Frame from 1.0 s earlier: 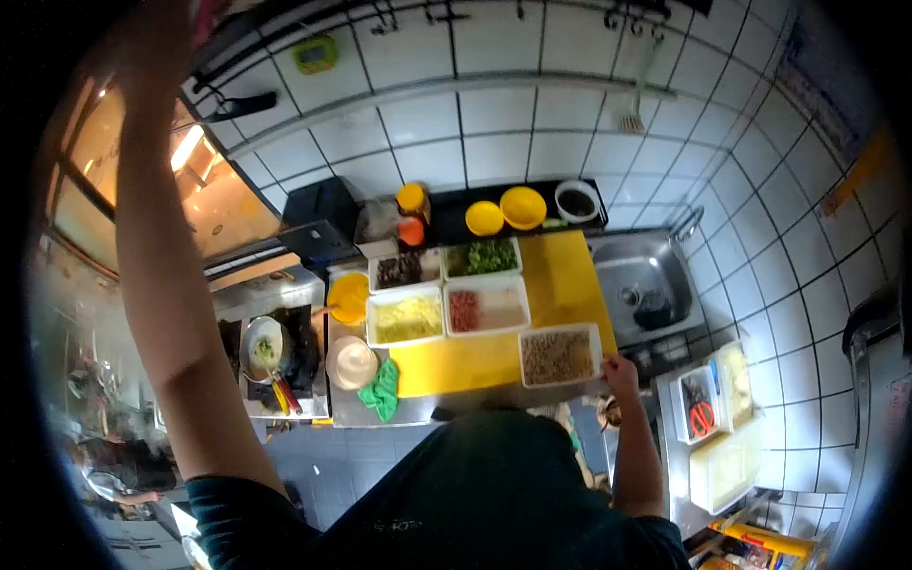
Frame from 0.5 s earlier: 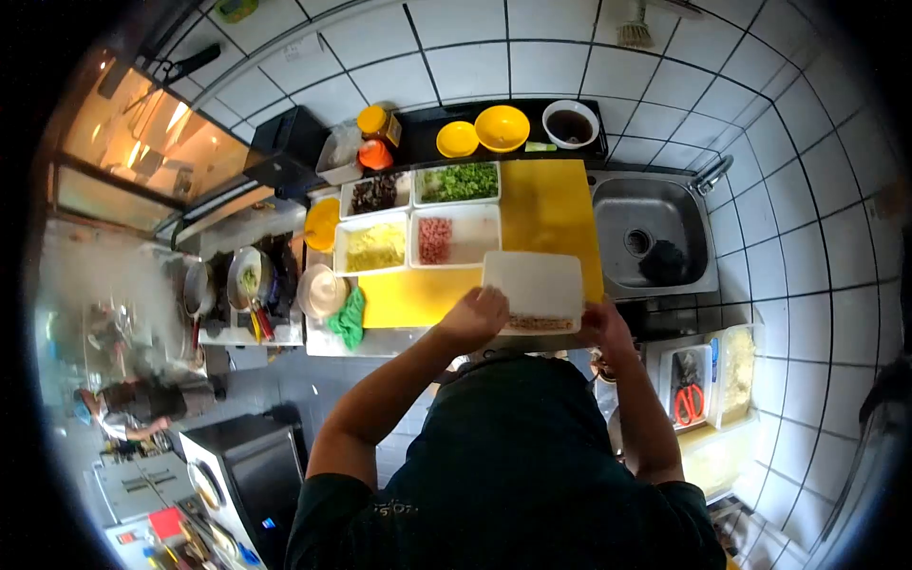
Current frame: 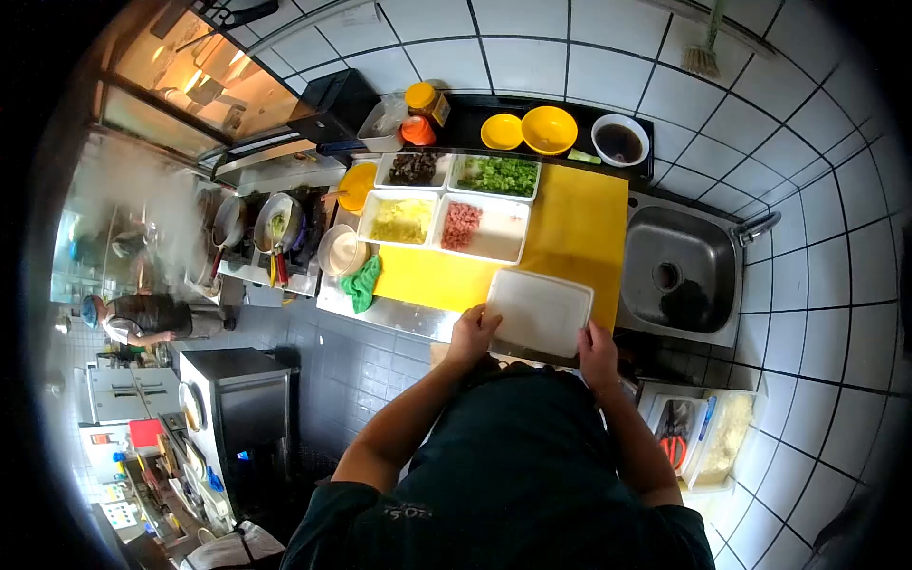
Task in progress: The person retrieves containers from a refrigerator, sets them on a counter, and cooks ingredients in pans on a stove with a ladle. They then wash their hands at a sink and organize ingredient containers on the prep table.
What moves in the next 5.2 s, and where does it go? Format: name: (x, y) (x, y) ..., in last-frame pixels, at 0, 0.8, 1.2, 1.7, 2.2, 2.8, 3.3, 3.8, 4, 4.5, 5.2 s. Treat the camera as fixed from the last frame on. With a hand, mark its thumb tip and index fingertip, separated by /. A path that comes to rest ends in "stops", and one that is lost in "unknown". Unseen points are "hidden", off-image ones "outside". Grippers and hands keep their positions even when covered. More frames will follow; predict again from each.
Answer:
white container of diced red meat: (482, 229) (482, 229) (482, 229) (480, 228) (560, 224) (553, 280) (551, 280) (551, 280) (551, 280) (564, 285) (556, 291)
white plastic lid: hidden hidden hidden hidden hidden hidden hidden hidden outside (560, 268) (555, 281)
left hand: (497, 318)/(491, 312) (502, 314)/(487, 280) (497, 307)/(497, 287) (500, 309)/(490, 311) (498, 306)/(494, 314) (458, 247)/(460, 248) unknown
right hand: (578, 334)/(586, 320) (578, 328)/(591, 308) (589, 280)/(588, 290) (523, 232)/(538, 236) (612, 233)/(613, 241) (603, 283)/(609, 289) (617, 293)/(622, 297) (627, 317)/(630, 319) (629, 320)/(627, 323) (622, 304)/(615, 294) (602, 309)/(605, 299)

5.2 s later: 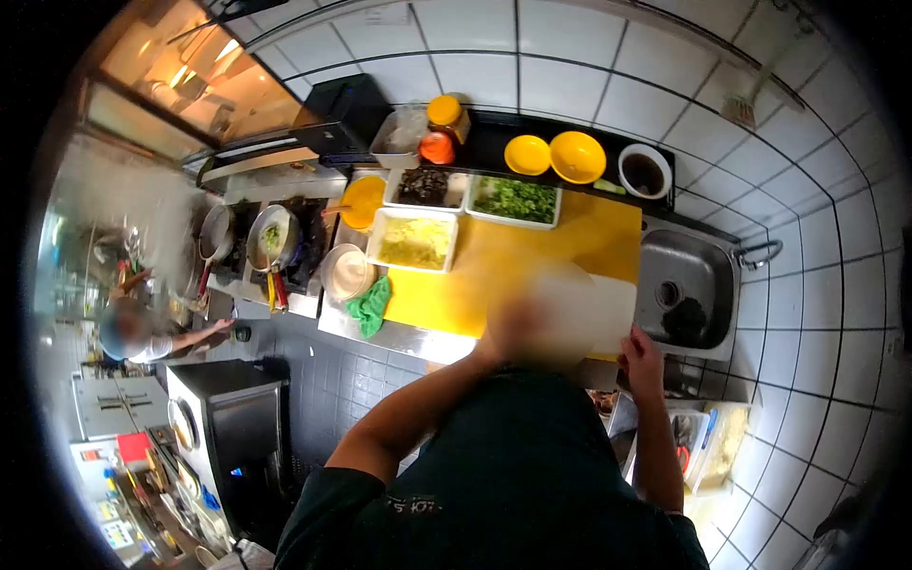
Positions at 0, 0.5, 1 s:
left hand: (544, 317)/(537, 288) (541, 312)/(534, 283) (441, 276)/(429, 253)
right hand: (625, 340)/(626, 328) (635, 281)/(624, 280) (637, 302)/(626, 300)

